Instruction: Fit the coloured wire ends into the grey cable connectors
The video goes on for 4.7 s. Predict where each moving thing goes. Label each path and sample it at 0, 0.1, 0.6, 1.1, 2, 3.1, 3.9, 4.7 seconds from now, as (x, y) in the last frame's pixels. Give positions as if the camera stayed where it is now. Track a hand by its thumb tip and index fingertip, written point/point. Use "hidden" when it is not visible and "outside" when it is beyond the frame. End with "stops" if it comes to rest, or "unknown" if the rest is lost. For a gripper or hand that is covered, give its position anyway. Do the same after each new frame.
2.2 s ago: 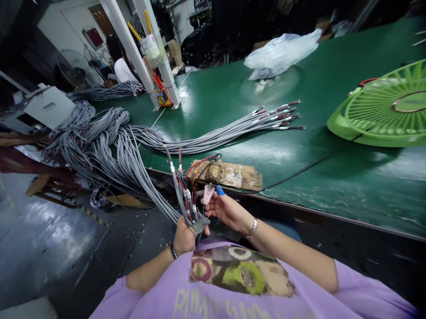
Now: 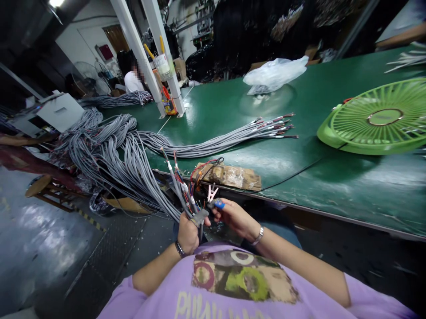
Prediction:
bunch of grey cables with coloured wire ends: (187, 202) (189, 200) (191, 199) (188, 204) (189, 205) (190, 199) (191, 205) (175, 204)
left hand: (205, 208)/(208, 221) (207, 208)/(209, 220) (209, 206)/(211, 218) (206, 211)/(209, 222) (209, 216)/(210, 216) (209, 209)/(208, 210) (206, 214)/(202, 206) (187, 209)/(192, 213)
right hand: (215, 202)/(214, 207) (217, 191)/(212, 200) (214, 184)/(208, 190) (220, 191)/(212, 200) (207, 208)/(211, 213) (218, 187)/(209, 198) (223, 205)/(220, 206) (215, 217)/(217, 220)

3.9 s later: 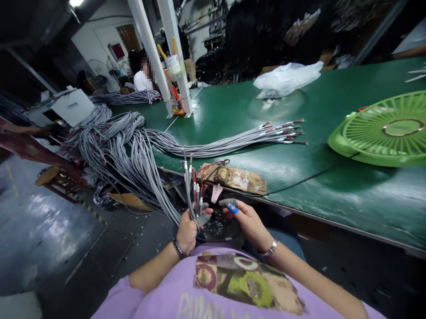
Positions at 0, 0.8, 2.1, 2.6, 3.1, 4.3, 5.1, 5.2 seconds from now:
bunch of grey cables with coloured wire ends: (194, 204) (179, 201) (192, 205) (178, 198) (175, 194) (157, 198) (190, 203) (197, 206)
left hand: (210, 214)/(206, 205) (191, 207)/(195, 211) (204, 226)/(202, 211) (181, 202)/(185, 195) (182, 203)/(182, 195) (164, 199)/(166, 197) (209, 215)/(205, 221) (216, 224)/(211, 223)
right hand: (227, 205)/(223, 206) (219, 217)/(220, 220) (201, 212)/(204, 218) (197, 220)/(200, 223) (199, 224)/(197, 223) (204, 232)/(207, 237) (214, 223)/(210, 224) (214, 220)/(214, 219)

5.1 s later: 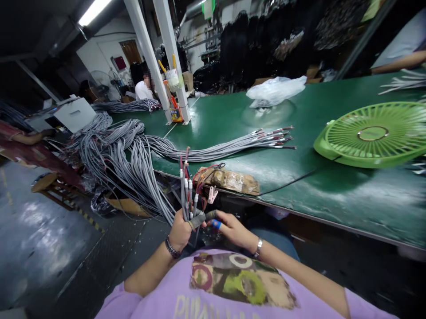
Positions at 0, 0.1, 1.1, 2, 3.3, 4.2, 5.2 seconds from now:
bunch of grey cables with coloured wire ends: (188, 204) (195, 207) (199, 204) (195, 202) (200, 205) (197, 205) (196, 195)
left hand: (206, 214)/(203, 220) (213, 223)/(209, 222) (212, 217)/(209, 220) (209, 214)/(206, 219) (211, 217)/(211, 224) (210, 214)/(208, 224) (206, 208)/(206, 212)
right hand: (211, 223)/(207, 225) (212, 219)/(212, 220) (208, 215)/(212, 216) (207, 215)/(211, 212) (210, 211)/(212, 215) (209, 213)/(211, 215) (218, 188)/(211, 198)

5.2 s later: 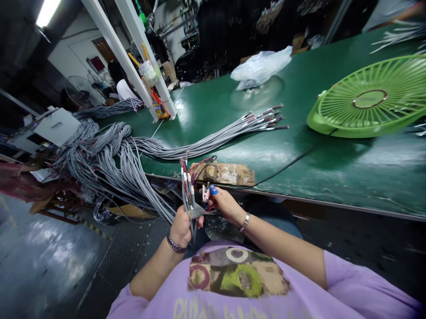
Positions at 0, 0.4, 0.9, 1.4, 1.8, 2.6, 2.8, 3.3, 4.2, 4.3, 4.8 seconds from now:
bunch of grey cables with coloured wire ends: (189, 197) (192, 198) (187, 203) (188, 199) (191, 199) (190, 206) (186, 207) (187, 198) (185, 202) (185, 201) (187, 197)
left hand: (201, 209)/(201, 213) (204, 210)/(202, 214) (200, 214)/(200, 221) (202, 208)/(201, 214) (203, 210)/(202, 214) (204, 216)/(202, 225) (201, 216)/(199, 226) (202, 208)/(201, 214) (199, 212)/(200, 220) (200, 211)/(200, 219) (200, 206)/(200, 213)
right hand: (210, 185)/(205, 197) (207, 183)/(202, 189) (210, 187)/(204, 194) (207, 184)/(204, 191) (207, 184)/(204, 191) (204, 205)/(210, 207) (210, 193)/(214, 198) (209, 188)/(209, 196) (209, 186)/(204, 193) stops

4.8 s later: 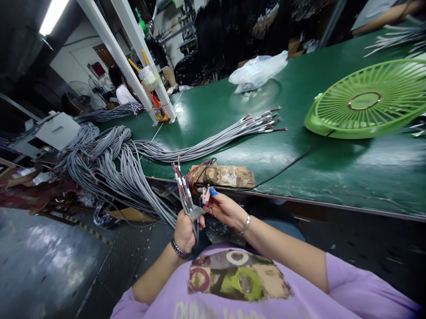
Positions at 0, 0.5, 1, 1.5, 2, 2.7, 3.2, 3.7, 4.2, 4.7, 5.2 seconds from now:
bunch of grey cables with coloured wire ends: (187, 199) (189, 200) (188, 200) (188, 210) (188, 209) (190, 203) (189, 204) (184, 204) (186, 203) (188, 210) (193, 211)
left hand: (201, 209)/(201, 216) (203, 210)/(202, 216) (202, 209)/(201, 215) (204, 217)/(205, 230) (203, 214)/(206, 229) (205, 210)/(206, 223) (205, 211)/(206, 224) (200, 209)/(202, 221) (202, 209)/(203, 220) (203, 216)/(204, 230) (209, 220)/(210, 233)
right hand: (208, 189)/(203, 192) (208, 189)/(204, 192) (209, 188)/(203, 194) (204, 217)/(207, 218) (202, 213)/(207, 218) (210, 188)/(204, 200) (211, 185)/(204, 194) (209, 190)/(205, 196) (209, 187)/(204, 193) (207, 211)/(210, 216) (207, 213)/(210, 219)

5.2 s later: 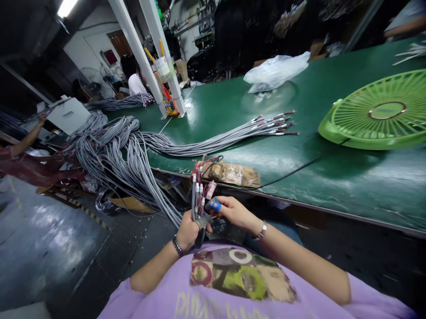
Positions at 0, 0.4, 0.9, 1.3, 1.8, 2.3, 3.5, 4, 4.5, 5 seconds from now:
bunch of grey cables with coloured wire ends: (197, 204) (197, 205) (187, 202) (186, 199) (193, 196) (195, 195) (197, 194) (193, 201) (193, 196) (191, 199)
left hand: (211, 214)/(212, 227) (211, 213)/(211, 227) (202, 206)/(205, 217) (200, 205)/(202, 215) (204, 202)/(205, 208) (206, 203)/(206, 209) (209, 205)/(209, 208) (207, 207)/(208, 219) (208, 203)/(208, 215) (206, 206)/(208, 218)
right hand: (210, 207)/(212, 213) (206, 210)/(210, 214) (204, 206)/(210, 211) (207, 212)/(211, 216) (213, 184)/(208, 192) (213, 184)/(208, 190) (214, 182)/(209, 190) (215, 186)/(211, 191) (212, 183)/(208, 189) (216, 182)/(207, 189)

